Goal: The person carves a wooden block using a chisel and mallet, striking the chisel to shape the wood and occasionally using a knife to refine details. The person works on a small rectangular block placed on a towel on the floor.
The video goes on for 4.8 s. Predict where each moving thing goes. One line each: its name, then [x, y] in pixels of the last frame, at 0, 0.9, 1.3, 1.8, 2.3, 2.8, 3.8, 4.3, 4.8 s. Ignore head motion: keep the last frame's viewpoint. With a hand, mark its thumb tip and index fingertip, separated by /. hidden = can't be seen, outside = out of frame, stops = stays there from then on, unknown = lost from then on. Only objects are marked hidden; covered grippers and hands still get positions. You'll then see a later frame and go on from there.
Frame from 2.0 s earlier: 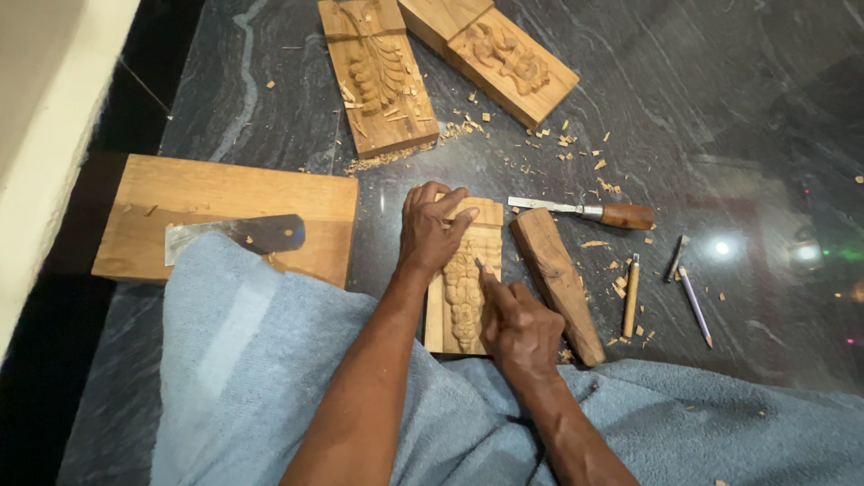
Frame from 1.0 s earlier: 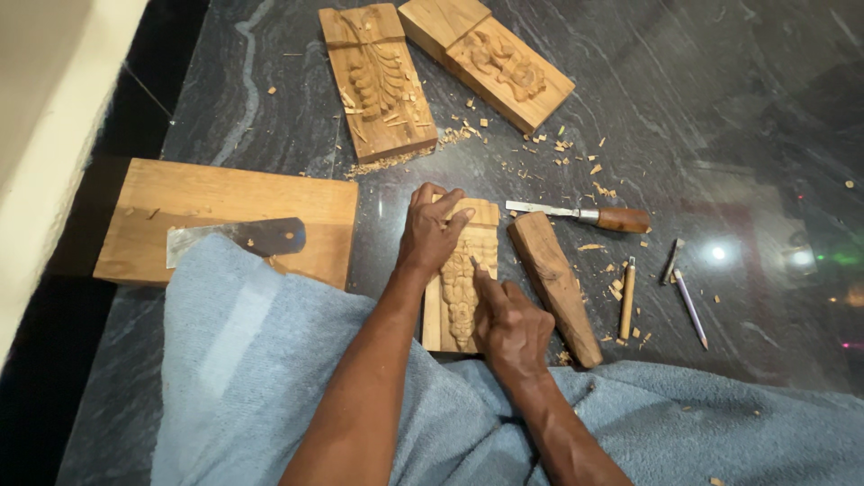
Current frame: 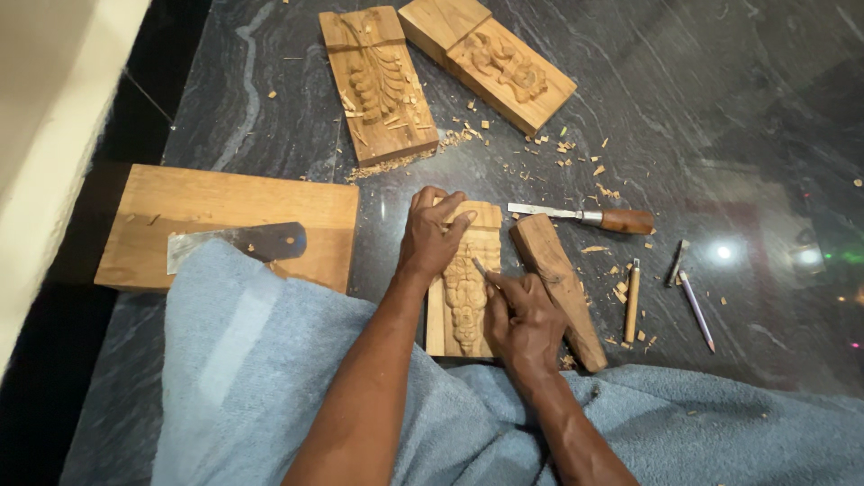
small thin metal carving chisel: [485, 273] [490, 276] [485, 275] [482, 274] [481, 272] [494, 272] [484, 274] [487, 270] [509, 272]
right hand: [494, 289]/[492, 276] [497, 296]/[493, 286] [493, 292]/[489, 289] [489, 303]/[483, 290] [489, 299]/[482, 285] [496, 290]/[498, 282] [491, 288]/[490, 286] [499, 278]/[491, 274] [528, 286]/[516, 275]

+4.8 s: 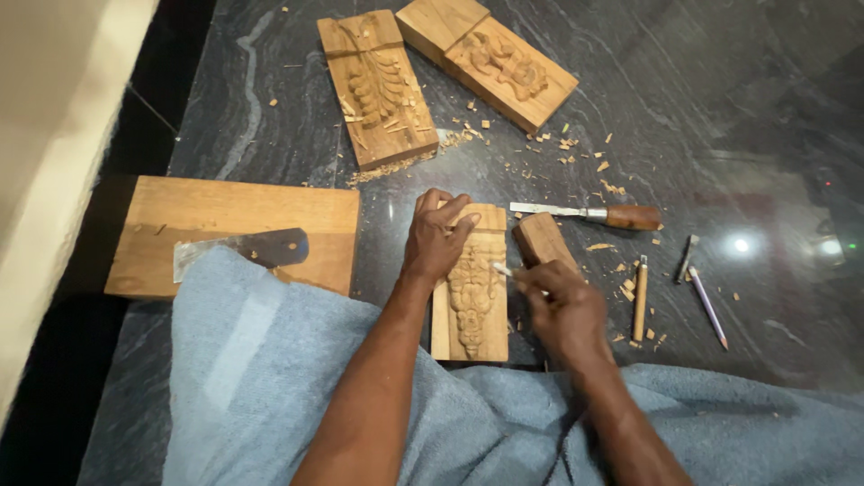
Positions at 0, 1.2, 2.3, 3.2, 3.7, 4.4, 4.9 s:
small wooden block with carved relief: [470, 282] [466, 286] [478, 275] [444, 288] [451, 274] stops
small thin metal carving chisel: [510, 274] [482, 277] [596, 263] [521, 296] [501, 309] [461, 304] [461, 304]
left hand: [476, 218]/[470, 199] [475, 220]/[470, 201] [501, 323]/[454, 240] [417, 282]/[451, 232] [457, 213]/[444, 183] [445, 212]/[447, 194] [445, 211]/[447, 194]
right hand: [530, 287]/[518, 277] [491, 295]/[483, 305] [592, 275]/[596, 257] [490, 308]/[510, 304] [504, 321]/[499, 292] [474, 337]/[465, 300] [474, 339]/[465, 302]

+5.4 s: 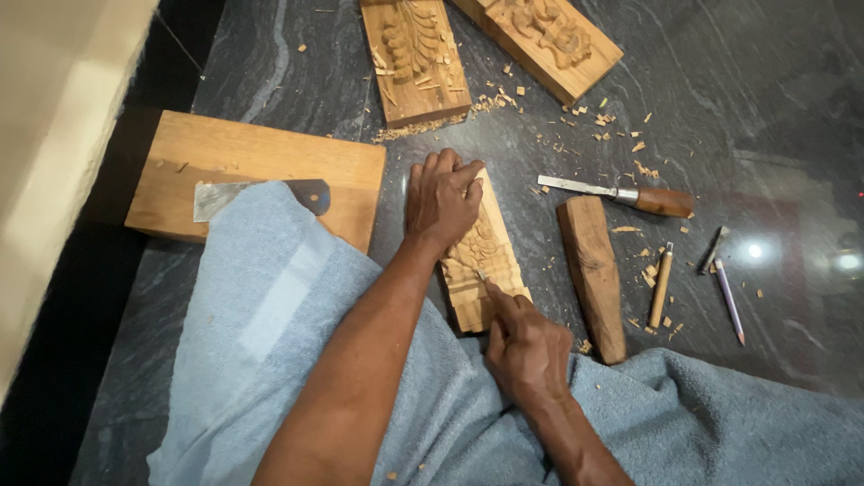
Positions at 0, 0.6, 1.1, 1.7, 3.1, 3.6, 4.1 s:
small thin metal carving chisel: [486, 285] [484, 282] [521, 274] [487, 286] [485, 280] [490, 286] [484, 279]
right hand: [503, 319]/[492, 282] [493, 317]/[487, 281] [514, 301]/[520, 262] [496, 319]/[491, 287] [482, 317]/[485, 277] [499, 323]/[493, 291] [488, 312]/[487, 282]

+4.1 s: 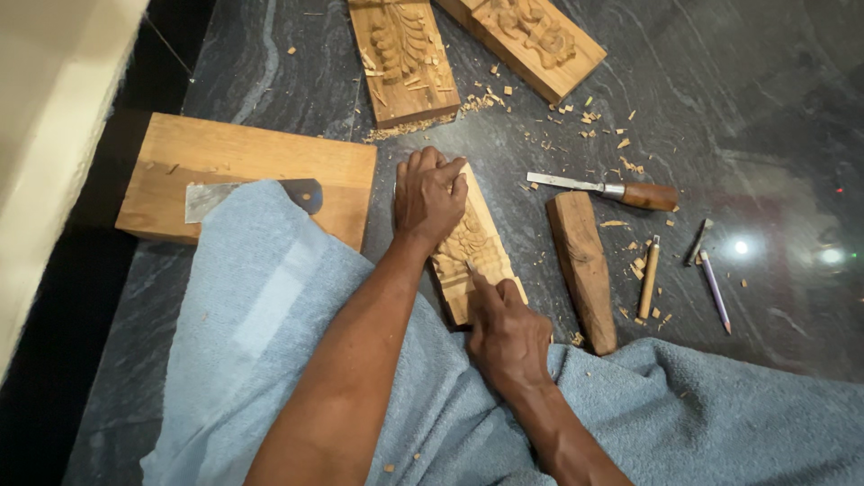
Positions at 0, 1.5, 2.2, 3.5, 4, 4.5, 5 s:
small thin metal carving chisel: [473, 274] [482, 277] [481, 275] [479, 276] [492, 284] [483, 279] [483, 278]
right hand: [478, 307]/[476, 277] [485, 298]/[482, 283] [481, 305]/[480, 283] [482, 312]/[478, 281] [501, 296]/[496, 281] [495, 292]/[485, 275] [493, 289]/[482, 277]

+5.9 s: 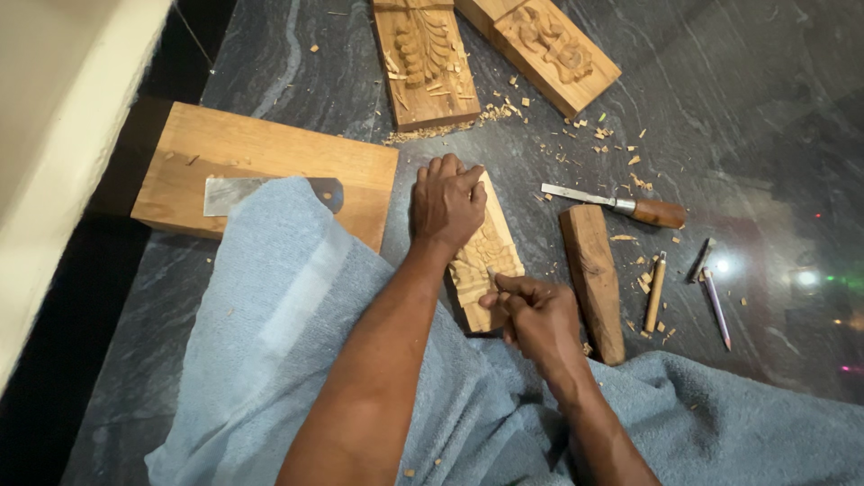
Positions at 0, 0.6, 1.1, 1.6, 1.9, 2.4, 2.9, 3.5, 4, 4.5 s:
right hand: [509, 296]/[497, 277] [505, 294]/[495, 282] [520, 312]/[513, 290] [501, 313]/[496, 293] [503, 315]/[496, 292] [495, 312]/[490, 281] [502, 317]/[496, 289] [487, 330]/[491, 284] [496, 314]/[499, 288] [498, 325]/[496, 290]

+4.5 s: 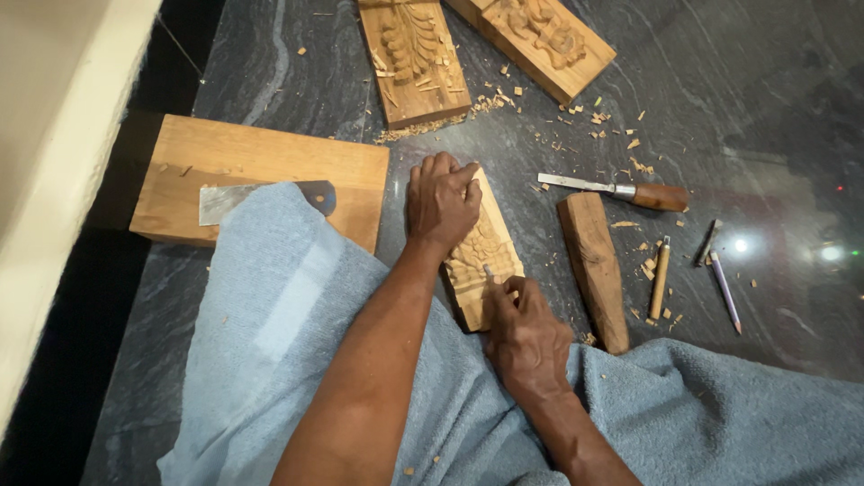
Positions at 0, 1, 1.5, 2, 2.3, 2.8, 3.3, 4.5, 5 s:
small thin metal carving chisel: [490, 279] [513, 274] [490, 277] [500, 283] [505, 281] [490, 275] [569, 268] [602, 249] [568, 243]
left hand: [475, 183]/[477, 165] [477, 183]/[478, 166] [474, 183]/[476, 166] [476, 184]/[477, 168] [475, 183]/[477, 165] [474, 183]/[477, 165] [472, 179]/[473, 163] [462, 306]/[447, 210] [565, 313]/[574, 302]
right hand: [497, 321]/[492, 285] [521, 296]/[516, 275] [493, 298]/[488, 285] [505, 293]/[498, 276] [513, 303]/[506, 285] [491, 300]/[488, 275] [564, 276]/[568, 259] [587, 255]/[590, 242] [582, 301]/[599, 282]

